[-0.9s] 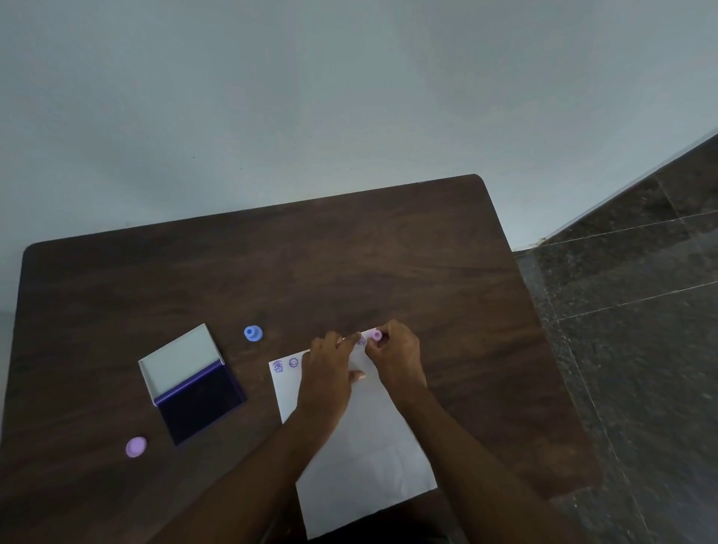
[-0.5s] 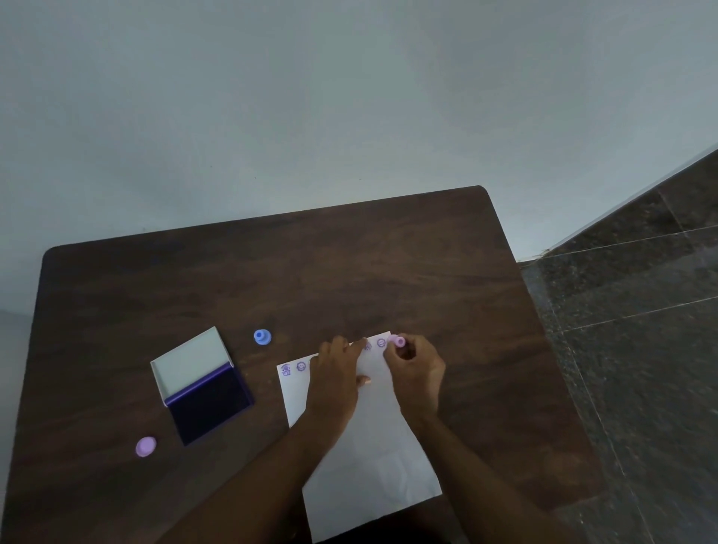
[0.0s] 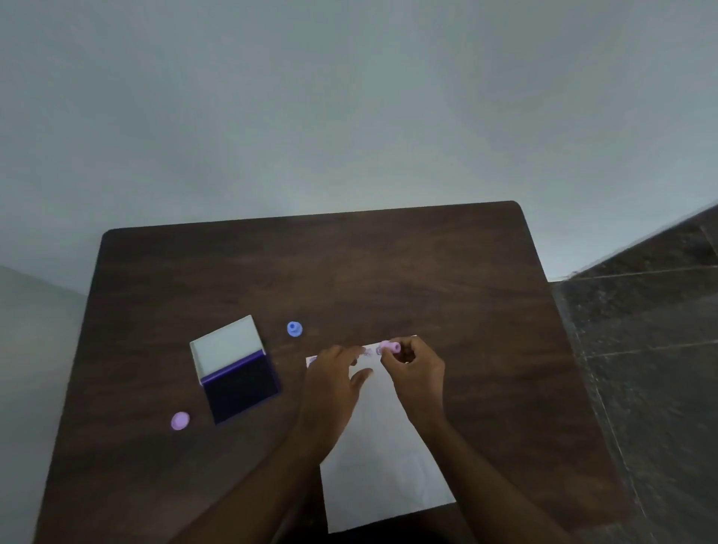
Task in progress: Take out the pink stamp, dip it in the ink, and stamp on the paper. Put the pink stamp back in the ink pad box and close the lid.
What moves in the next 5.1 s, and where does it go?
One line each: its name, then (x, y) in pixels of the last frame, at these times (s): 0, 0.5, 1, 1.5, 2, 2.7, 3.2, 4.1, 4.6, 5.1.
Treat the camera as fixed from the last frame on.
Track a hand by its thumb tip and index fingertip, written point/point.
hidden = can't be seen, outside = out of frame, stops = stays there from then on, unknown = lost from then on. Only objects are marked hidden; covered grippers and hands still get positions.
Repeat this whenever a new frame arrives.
pink stamp: (363, 354) (287, 365) (228, 391) (228, 390) (230, 387) (225, 385) (206, 396) (218, 383) (247, 361) (317, 330)
round pink stamp cap: (179, 421) (179, 421) (179, 421) (183, 420) (169, 418) (159, 409) (195, 407) (210, 387) (239, 365) hidden
left hand: (371, 365)/(364, 349) (260, 413)/(249, 398) (179, 440)/(166, 428) (192, 427)/(172, 414) (171, 414)/(165, 410) (160, 413)/(168, 398) (188, 412)/(195, 392) (197, 390)/(209, 388) (221, 378)/(227, 363) (287, 346)/(292, 341)

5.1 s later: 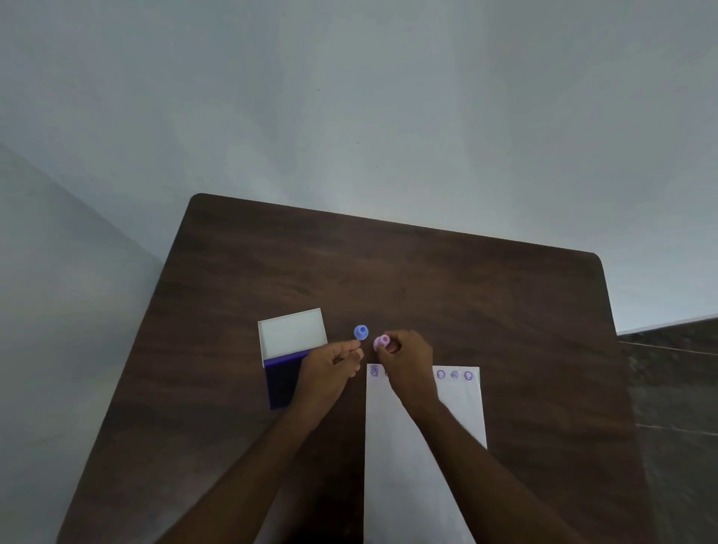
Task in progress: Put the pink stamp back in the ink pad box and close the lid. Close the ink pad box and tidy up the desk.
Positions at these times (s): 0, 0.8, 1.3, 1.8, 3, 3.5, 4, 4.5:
ink pad box with hinged lid: (294, 357) (294, 357) (294, 357) (294, 358) (299, 380) stops
left hand: (357, 352)/(359, 348) (351, 353)/(350, 353) (307, 338)/(311, 329) (253, 350)/(234, 327) (243, 392)/(249, 377) (251, 400)/(254, 387) (258, 406)/(256, 379) (259, 301)/(253, 269)
right hand: (380, 334)/(384, 344) (367, 340)/(378, 332) (351, 337)/(351, 320) (313, 343)/(316, 318) (341, 351)/(339, 360) (342, 360)/(341, 366) (345, 365)/(341, 366) (348, 291)/(361, 266)

